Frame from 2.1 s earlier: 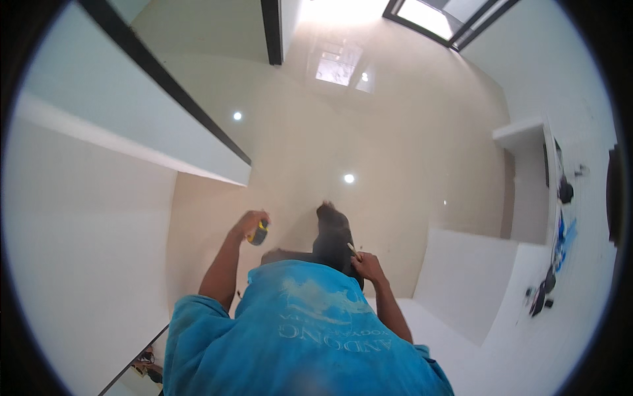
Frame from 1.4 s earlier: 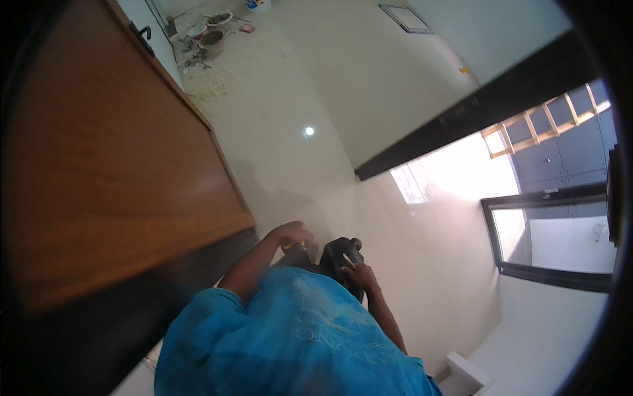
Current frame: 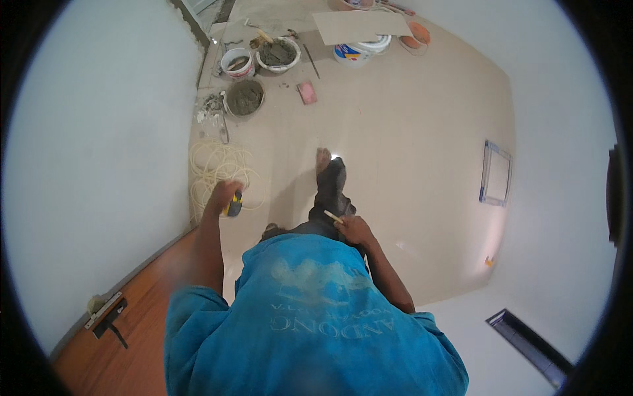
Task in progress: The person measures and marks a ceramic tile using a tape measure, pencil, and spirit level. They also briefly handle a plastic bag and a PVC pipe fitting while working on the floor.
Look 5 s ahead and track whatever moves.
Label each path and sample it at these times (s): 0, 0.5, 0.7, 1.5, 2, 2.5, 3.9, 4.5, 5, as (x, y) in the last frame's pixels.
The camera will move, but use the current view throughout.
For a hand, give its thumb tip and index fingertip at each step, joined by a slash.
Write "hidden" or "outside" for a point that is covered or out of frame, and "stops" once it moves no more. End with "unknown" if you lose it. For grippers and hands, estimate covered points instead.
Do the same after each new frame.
yellow and black tape measure: (233, 205) (243, 194) (227, 127) outside outside outside outside outside outside
wooden pencil with white cap: (334, 218) (339, 113) (324, 48) outside outside outside outside outside outside
left hand: (240, 190)/(239, 192) (239, 180)/(242, 184) (225, 121)/(227, 127) outside outside outside outside outside outside
right hand: (336, 224)/(340, 227) (346, 124)/(353, 127) (326, 58)/(335, 66) outside outside outside outside outside outside

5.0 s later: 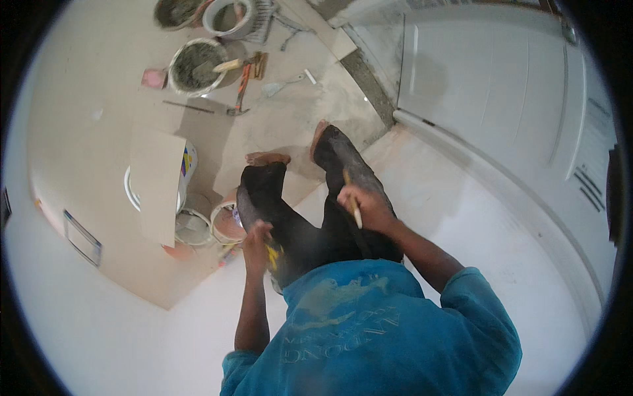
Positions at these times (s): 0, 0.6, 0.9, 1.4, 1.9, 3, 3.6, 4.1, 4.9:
yellow and black tape measure: (273, 257) (285, 126) (287, 109) (282, 105) (282, 105) hidden hidden hidden hidden
wooden pencil with white cap: (352, 199) (349, 111) (328, 93) stops
orange-handled claw hammer: (242, 89) (242, 89) (242, 89) (231, 80) (247, 70) (374, 116) (361, 148) (375, 145) (384, 133)
short white PVC piece: (310, 76) (310, 76) (310, 76) (307, 68) (332, 73) hidden (391, 121) stops
left hand: (260, 225)/(270, 231) (285, 106)/(279, 110) (289, 98)/(282, 99) (237, 77)/(226, 81) (253, 69)/(246, 67) (369, 118)/(368, 114) (390, 122)/(389, 119) stops
right hand: (344, 203)/(342, 196) (348, 119)/(351, 113) (332, 101)/(333, 95) (304, 74)/(304, 61) (330, 66)/(326, 64) (372, 111)/(373, 109) (361, 145)/(367, 148) (372, 141)/(381, 146) (386, 130)/(394, 129)

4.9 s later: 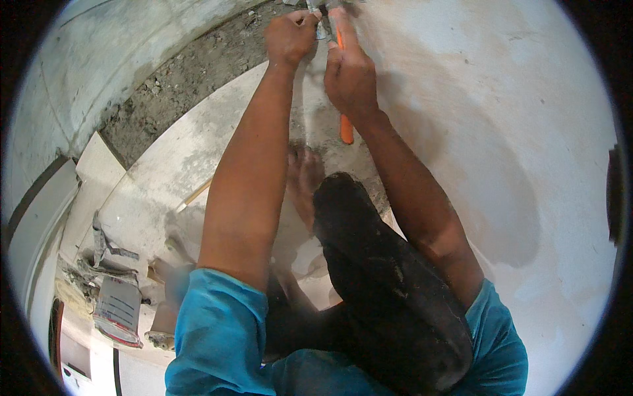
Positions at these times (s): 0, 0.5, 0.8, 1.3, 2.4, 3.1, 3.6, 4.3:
left hand: (319, 13)/(314, 19) (319, 15)/(313, 17) (318, 15)/(313, 19) (319, 17)/(313, 20) (311, 18)/(308, 21) (318, 19)/(311, 24) (320, 19)/(314, 23) (290, 26)/(289, 21)
right hand: (333, 47)/(338, 18) (329, 50)/(334, 23) (331, 45)/(339, 11) (329, 47)/(335, 13) (330, 48)/(334, 13) (331, 51)/(334, 18) (332, 47)/(336, 12) (328, 65)/(341, 33)

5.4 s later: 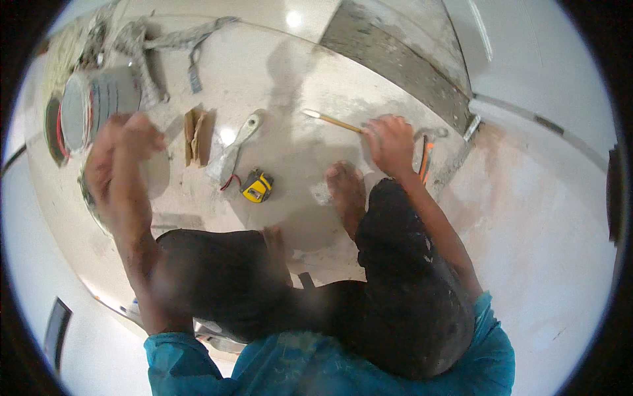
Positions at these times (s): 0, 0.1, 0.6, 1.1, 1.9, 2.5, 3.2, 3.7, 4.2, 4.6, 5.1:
yellow and black tape measure: (257, 186) (257, 186) (257, 186) (252, 180) (84, 297) (97, 311) (126, 318) (160, 360) (187, 363) (186, 369) (205, 374)
wooden pencil with white cap: (338, 123) (331, 120) (243, 159) (231, 194) hidden hidden hidden hidden (178, 375) (165, 378) (183, 385)
large beige notched ceramic tile: hidden hidden (142, 329) (142, 329) (155, 339) (169, 353) (155, 359) (158, 364) stops
left hand: (132, 121)/(148, 119) (95, 166)/(116, 161) (165, 357)/(153, 348) (189, 337)/(185, 321) (161, 320)/(161, 305) (192, 328)/(191, 313) (190, 341)/(197, 333) (210, 362)/(209, 358) (206, 360)/(200, 346) (202, 381)/(192, 349) (213, 380)/(202, 359)
right hand: (368, 133)/(374, 120) (346, 129)/(349, 115) (270, 155)/(249, 145) (265, 192)/(240, 174) (59, 302)/(73, 268) (79, 308)/(97, 310) (107, 312)/(126, 315) (178, 371)/(160, 349) (203, 370)/(187, 362) (187, 386)/(176, 355) (216, 391)/(193, 364)

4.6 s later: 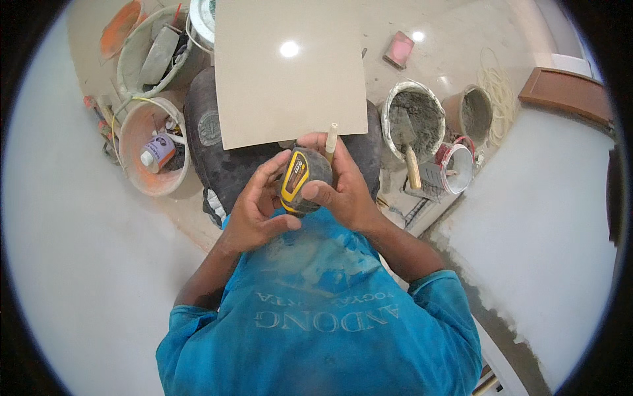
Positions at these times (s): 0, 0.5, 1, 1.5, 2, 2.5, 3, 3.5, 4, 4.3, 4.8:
yellow and black tape measure: (305, 181) (266, 188) (251, 215) (252, 220) (258, 220) (276, 200) (280, 190) (235, 229) (189, 182) (188, 184) (238, 178)
wooden pencil with white cap: (330, 145) (289, 172) (368, 102) (368, 109) (361, 139) (273, 182) (279, 171) (286, 177) (314, 141) (310, 141) (290, 159)
left hand: (300, 224)/(284, 152) (224, 170)/(258, 154) (242, 175)/(264, 165) (259, 186)/(267, 172) (270, 182)/(271, 171) (250, 177)/(259, 160) (259, 176)/(266, 162) (269, 210)/(265, 187) (222, 158)/(219, 171) (221, 158)/(215, 174) (225, 137)/(252, 149)
right hand: (300, 193)/(305, 140) (269, 235)/(276, 157) (340, 112)/(362, 105) (335, 115)/(360, 108) (327, 162)/(348, 139) (261, 231)/(270, 162) (267, 214)/(271, 164) (275, 192)/(278, 180) (293, 146)/(304, 148) (290, 147)/(301, 147) (259, 200)/(275, 143)

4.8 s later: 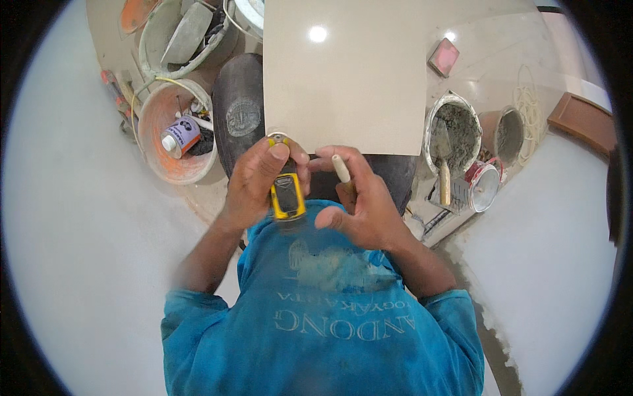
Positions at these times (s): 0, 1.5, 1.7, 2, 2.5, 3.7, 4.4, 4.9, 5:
yellow and black tape measure: (287, 194) (286, 190) (287, 183) (337, 188) (429, 119) outside outside stops
wooden pencil with white cap: (344, 178) (367, 155) (398, 148) (424, 134) (449, 96) outside outside hidden hidden
left hand: (275, 147)/(301, 160) (309, 129)/(319, 137) (296, 129)/(309, 131) (328, 124)/(336, 116) (417, 73)/(416, 55) outside outside stops
right hand: (312, 225)/(324, 154) (379, 138)/(353, 132) (419, 130)/(396, 122) (400, 156)/(391, 127) (409, 143)/(422, 91) outside outside unknown

